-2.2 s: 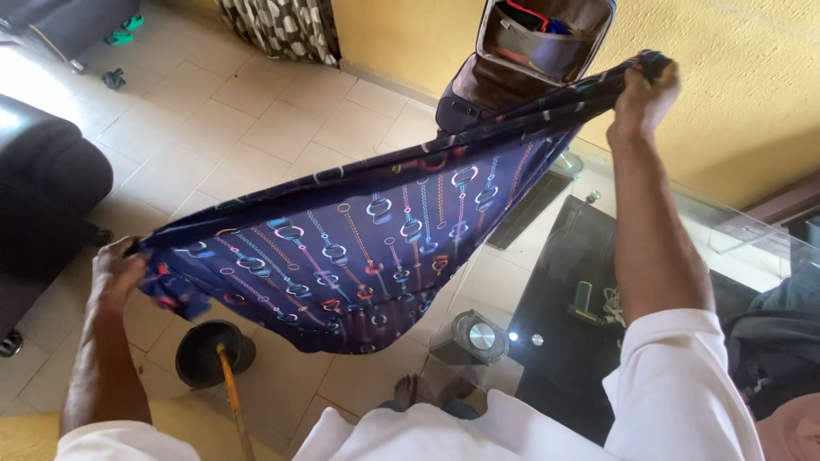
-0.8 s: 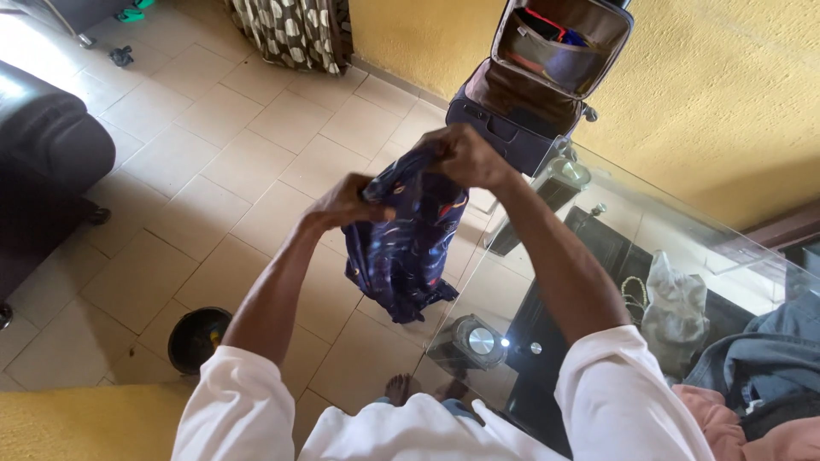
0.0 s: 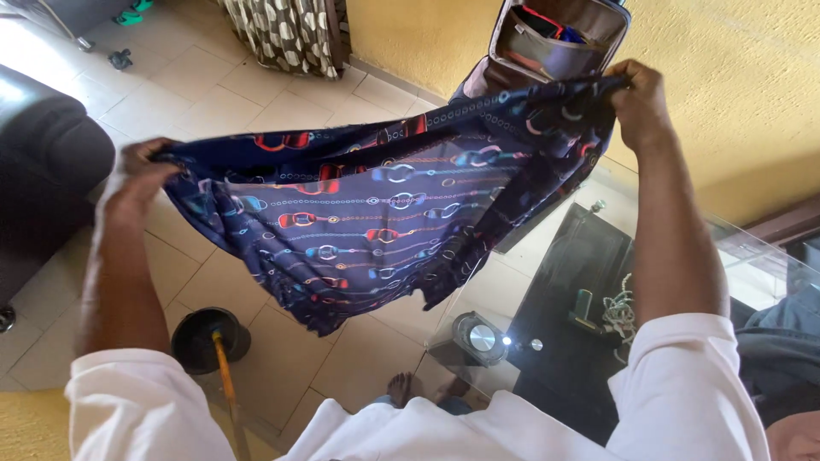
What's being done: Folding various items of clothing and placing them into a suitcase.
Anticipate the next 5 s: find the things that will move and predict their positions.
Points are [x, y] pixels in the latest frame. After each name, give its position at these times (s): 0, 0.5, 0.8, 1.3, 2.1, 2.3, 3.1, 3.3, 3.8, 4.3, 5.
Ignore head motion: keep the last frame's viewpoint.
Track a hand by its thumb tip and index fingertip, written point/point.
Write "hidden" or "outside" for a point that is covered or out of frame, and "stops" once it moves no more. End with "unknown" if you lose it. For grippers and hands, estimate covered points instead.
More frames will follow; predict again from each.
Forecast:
navy chain-print garment: [378, 205] [343, 211] [338, 219] [325, 215] [365, 227] [371, 240] [369, 216] [361, 230] [340, 254] [502, 336] [636, 377]
left hand: [184, 170]/[179, 149] [85, 119]/[76, 99] [76, 131]/[66, 98] outside/[4, 97] [144, 147]/[133, 129] [179, 197]/[167, 187] [169, 187]/[171, 146] [150, 191]/[160, 167] [158, 191]/[166, 193] [335, 207]/[352, 192] [558, 254]/[589, 247]
right hand: [612, 95]/[602, 81] [564, 137]/[561, 131] [566, 122]/[557, 98] [552, 87]/[541, 99] [556, 107]/[541, 91] [572, 102]/[566, 97] [523, 137]/[512, 91] [514, 136]/[504, 121] [519, 218]/[516, 209] [793, 407]/[789, 402] outside

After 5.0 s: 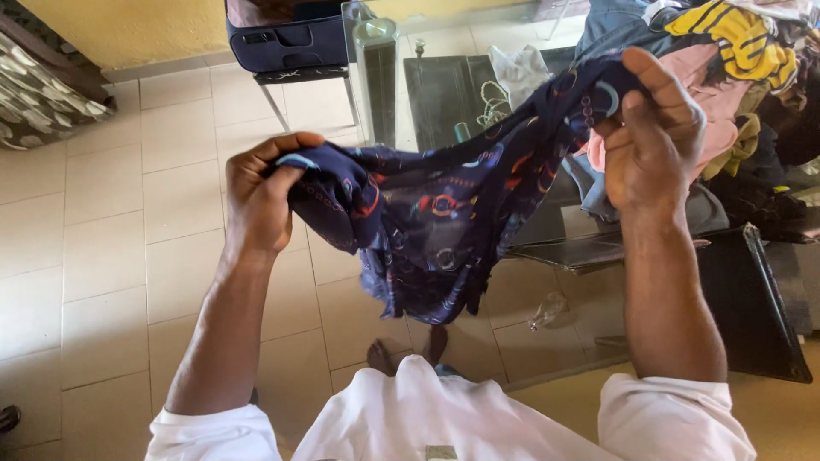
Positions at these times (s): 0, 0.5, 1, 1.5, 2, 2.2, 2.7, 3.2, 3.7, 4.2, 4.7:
navy chain-print garment: [442, 218] [448, 127] [437, 91] [429, 109] [422, 110] [420, 131] [416, 145] [416, 145] [413, 172] [418, 179] [415, 185]
left hand: [303, 168]/[317, 143] outside outside outside outside [383, 7]/outside [357, 100]/[341, 86] [353, 246]/[326, 241] [378, 321]/[365, 320] [372, 303]/[375, 299] [395, 299]/[375, 288]
right hand: [625, 95]/[629, 57] outside outside outside outside [463, 11]/outside [463, 89]/[467, 72] [418, 227]/[420, 239] [457, 308]/[473, 293] [477, 295]/[461, 298] [457, 308]/[452, 302]

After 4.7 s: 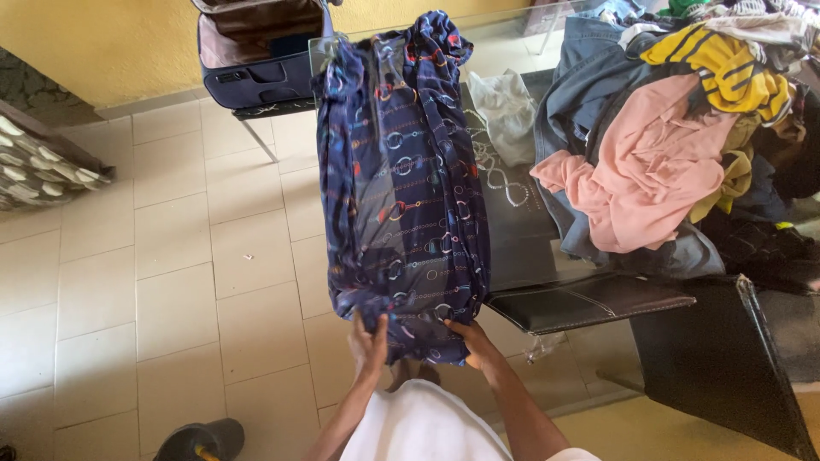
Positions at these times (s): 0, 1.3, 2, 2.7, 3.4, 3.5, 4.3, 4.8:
navy chain-print garment: [404, 199] [406, 209] [399, 183] [392, 128] [396, 141] [393, 134] [405, 159] [403, 154]
left hand: [383, 314]/[365, 302] [403, 345]/[412, 346] [378, 293]/[382, 277] [348, 107]/[358, 105] [353, 49]/[343, 63] [357, 85]/[349, 87] [350, 199]/[356, 203] [331, 172]/[345, 175]
right hand: [447, 321]/[444, 314] [447, 339]/[445, 332] [451, 278]/[449, 258] [443, 80]/[449, 76] [433, 39]/[441, 57] [432, 66]/[444, 71] [479, 194]/[475, 192] [503, 135]/[497, 136]

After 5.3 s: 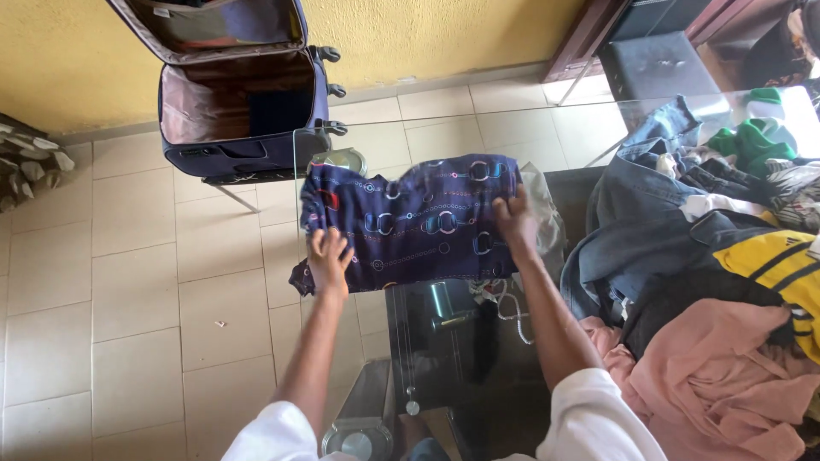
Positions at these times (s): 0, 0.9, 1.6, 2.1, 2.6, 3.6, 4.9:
navy chain-print garment: [413, 228] [414, 275] [417, 283] [420, 307] [412, 308] [403, 251] [400, 233]
left hand: [333, 229]/[329, 228] [354, 252]/[328, 237] [400, 362]/[379, 355] [388, 397]/[371, 388] [376, 356]/[356, 354] [373, 247]/[383, 248] [376, 214]/[357, 197]
right hand: [503, 201]/[522, 186] [473, 294]/[486, 297] [473, 351]/[500, 332] [469, 385]/[487, 379] [474, 351]/[491, 365] [453, 225]/[444, 230] [433, 214]/[426, 197]

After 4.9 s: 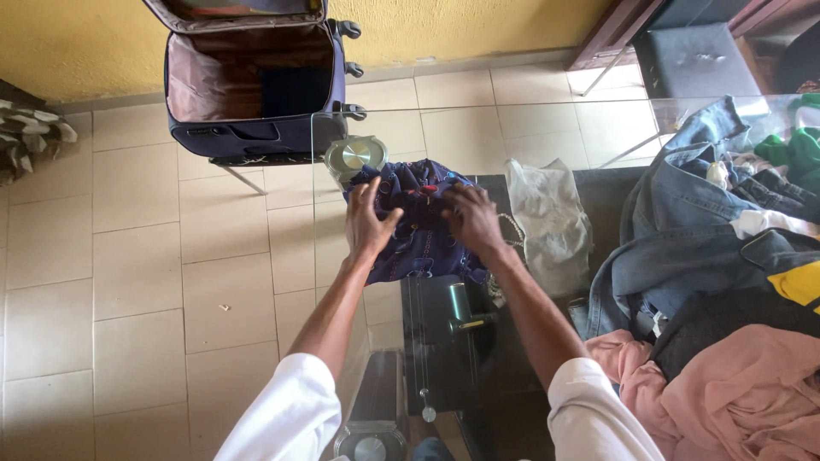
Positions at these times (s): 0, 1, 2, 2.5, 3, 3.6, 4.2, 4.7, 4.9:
navy chain-print garment: [416, 224] [420, 230] [424, 257] [415, 260] [331, 290] [138, 289] [136, 138] [185, 71] [204, 72]
left hand: [392, 203]/[373, 184] [376, 218]/[377, 189] [422, 305]/[413, 254] [388, 269]/[372, 266] [299, 287]/[294, 260] [113, 281]/[105, 247] [116, 126]/[112, 101] [190, 59]/[190, 32] [211, 63]/[212, 34]
right hand: [451, 205]/[445, 187] [455, 203]/[452, 183] [420, 277]/[432, 237] [447, 250]/[463, 245] [380, 272]/[390, 255] [193, 269]/[218, 242] [194, 136]/[206, 126] [204, 92]/[221, 85] [216, 97]/[234, 90]

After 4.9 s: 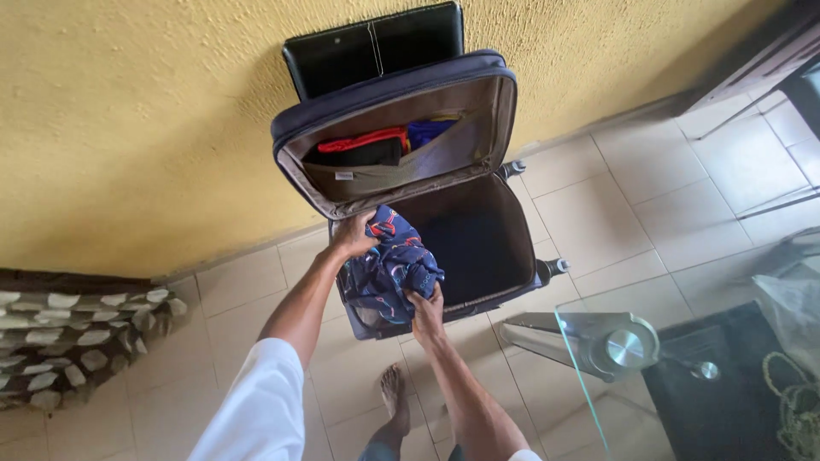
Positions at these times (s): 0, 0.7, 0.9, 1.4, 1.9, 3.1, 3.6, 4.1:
navy chain-print garment: [388, 266] [379, 268] [378, 263] [372, 261] [344, 258] hidden hidden hidden
left hand: [378, 242]/[373, 209] [390, 255]/[375, 236] [384, 246]/[368, 231] [386, 242]/[365, 225] [401, 254]/[397, 216] outside outside outside
right hand: [404, 290]/[418, 273] [383, 279]/[395, 248] [372, 286]/[374, 251] [367, 285]/[378, 252] [408, 278]/[434, 238] outside outside outside

